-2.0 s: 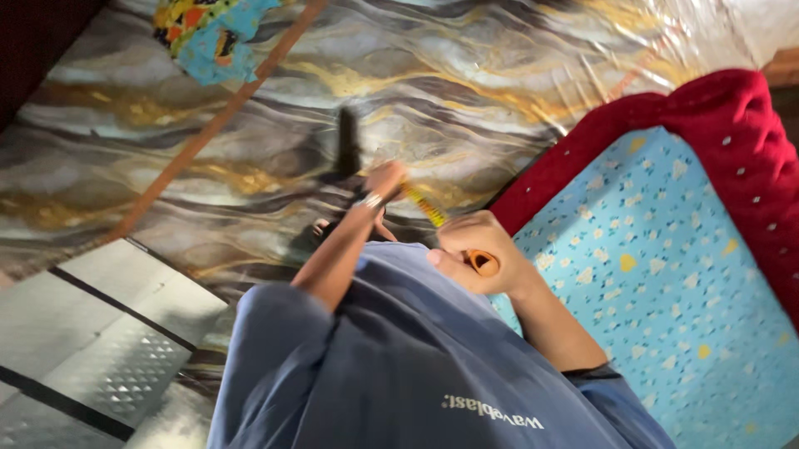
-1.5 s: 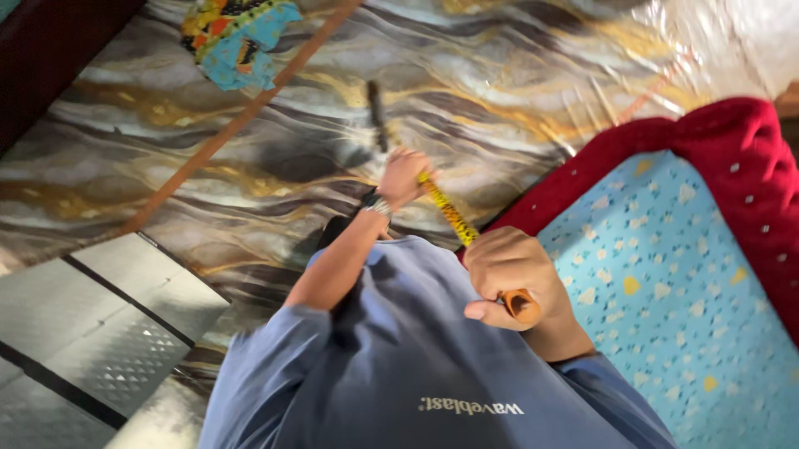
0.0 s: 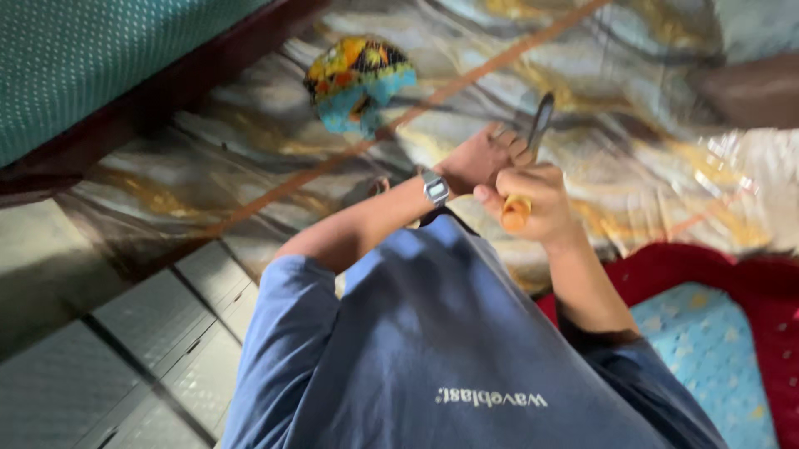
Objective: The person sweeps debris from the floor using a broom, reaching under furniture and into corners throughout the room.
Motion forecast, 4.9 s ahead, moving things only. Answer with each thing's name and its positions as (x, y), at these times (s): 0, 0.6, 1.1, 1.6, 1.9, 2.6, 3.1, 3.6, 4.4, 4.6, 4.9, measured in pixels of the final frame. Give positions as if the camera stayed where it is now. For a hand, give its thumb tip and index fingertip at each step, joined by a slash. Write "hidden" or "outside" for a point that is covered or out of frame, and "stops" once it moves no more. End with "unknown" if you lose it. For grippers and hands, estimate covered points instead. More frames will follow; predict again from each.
broom with yellow patterned handle: (526, 162) (516, 115) (500, 90) (456, 82) (453, 84) (446, 86) (432, 149) (413, 262) (516, 423) outside outside
blue and orange patterned cloth: (357, 82) (357, 82) (357, 82) (357, 82) (362, 80) (355, 81) (334, 86) (349, 133) (350, 296) (342, 336) (338, 378)
left hand: (514, 174)/(522, 159) (490, 158)/(488, 128) (372, 137)/(372, 138) (347, 103)/(338, 103) (347, 102)/(343, 98) (354, 83)/(355, 82) (305, 69)/(308, 60) (334, 156)/(338, 146) outside/(343, 444) outside outside
right hand: (477, 191)/(514, 204) (470, 161)/(493, 159) (408, 124)/(412, 121) (376, 118)/(377, 119) (371, 115)/(371, 116) (358, 142)/(357, 139) (354, 202)/(377, 198) (389, 280)/(423, 264) (483, 437)/(501, 417) outside outside

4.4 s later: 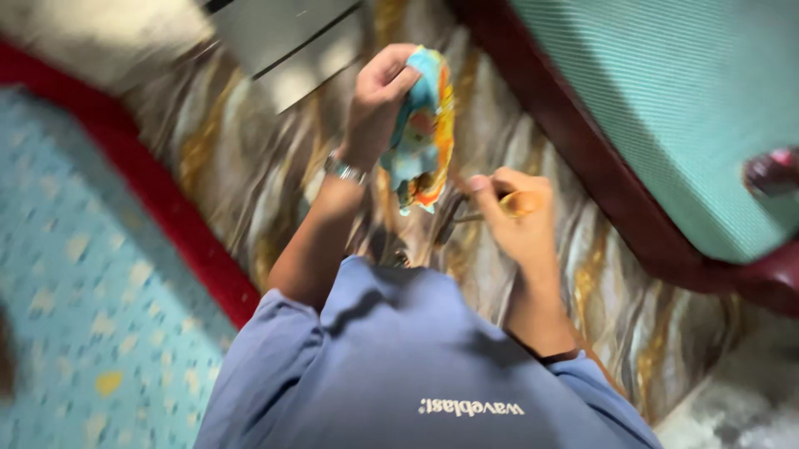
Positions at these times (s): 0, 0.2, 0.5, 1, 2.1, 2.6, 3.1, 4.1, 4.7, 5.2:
broom with yellow patterned handle: (484, 215) (412, 201) (309, 189) (233, 203) (220, 185) (312, 169) (437, 80) outside outside outside
blue and orange patterned cloth: (421, 127) (369, 124) (296, 130) (249, 151) (250, 191) (250, 191) (250, 191) hidden hidden hidden
left hand: (415, 68)/(425, 56) (329, 48)/(339, 40) (210, 68)/(221, 60) (162, 111)/(165, 107) (254, 155)/(261, 147) (339, 190)/(347, 184) (448, 120)/(424, 117) outside (491, 48)/(499, 46) outside
right hand: (474, 179)/(486, 199) (415, 163)/(438, 188) (327, 143)/(346, 176) (260, 162)/(273, 187) (232, 170)/(258, 197) (287, 157)/(304, 179) (475, 65)/(473, 77) outside outside outside

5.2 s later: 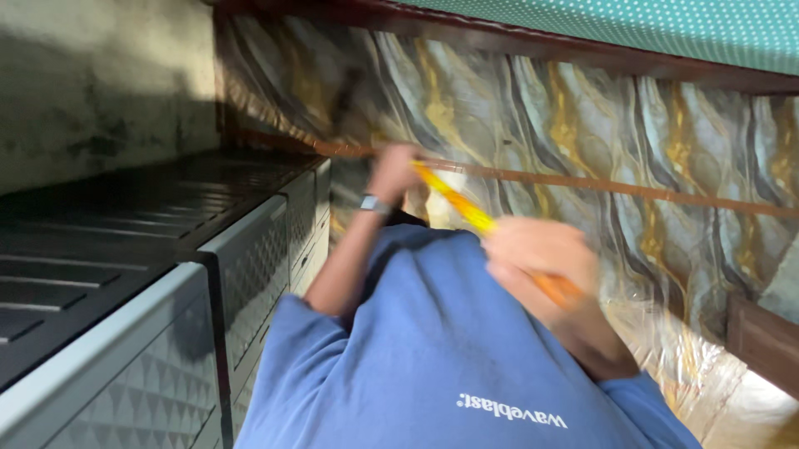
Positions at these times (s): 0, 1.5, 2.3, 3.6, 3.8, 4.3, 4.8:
broom with yellow patterned handle: (424, 175) (542, 229) (666, 341) (668, 282) (656, 225) (778, 230) outside
left hand: (428, 170)/(421, 165) (498, 210)/(497, 199) (608, 316)/(604, 305) (598, 245)/(587, 240) (585, 191)/(576, 186) (682, 209)/(685, 207) (719, 292)/(715, 282)
right hand: (494, 266)/(497, 261) (630, 336)/(647, 353) (735, 428)/outside (793, 406)/outside (797, 321)/(794, 324) outside outside

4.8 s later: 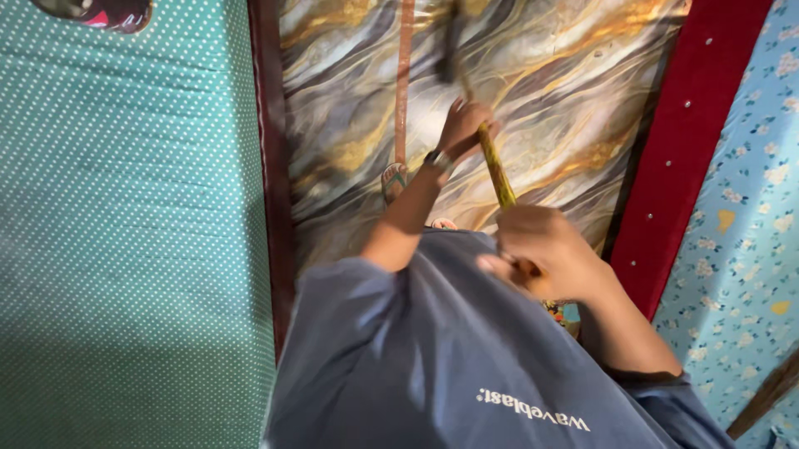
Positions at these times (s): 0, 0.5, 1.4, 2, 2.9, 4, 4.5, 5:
broom with yellow patterned handle: (487, 143) (462, 184) (390, 169) outside outside outside outside outside
left hand: (494, 129)/(481, 131) (458, 169)/(453, 169) (386, 163)/(382, 170) outside/(432, 5) outside outside outside outside
right hand: (477, 261)/(519, 259) (502, 247)/(543, 254) (458, 167)/(503, 165) outside outside outside outside outside

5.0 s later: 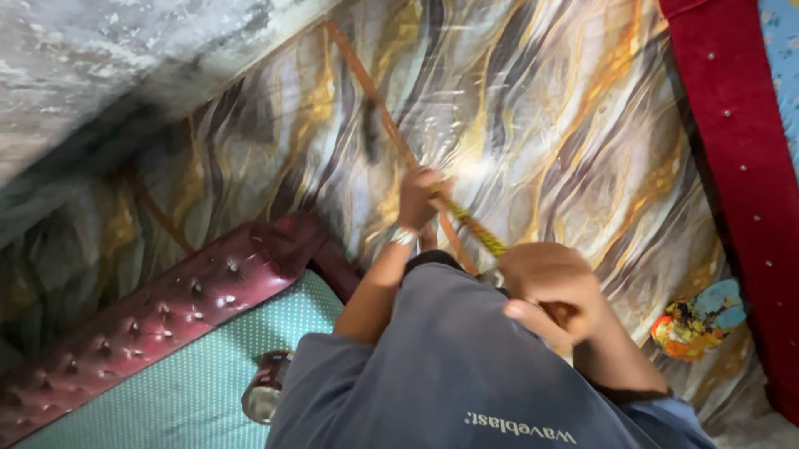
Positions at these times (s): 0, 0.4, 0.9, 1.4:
broom with yellow patterned handle: (444, 202) (453, 221) (509, 204) (467, 256)
left hand: (450, 181)/(437, 190) (452, 205)/(440, 207) (512, 186)/(494, 188) (461, 231)/(456, 231)
right hand: (505, 293)/(544, 305) (484, 276)/(523, 280) (539, 351)/(584, 342) (524, 337)/(560, 344)

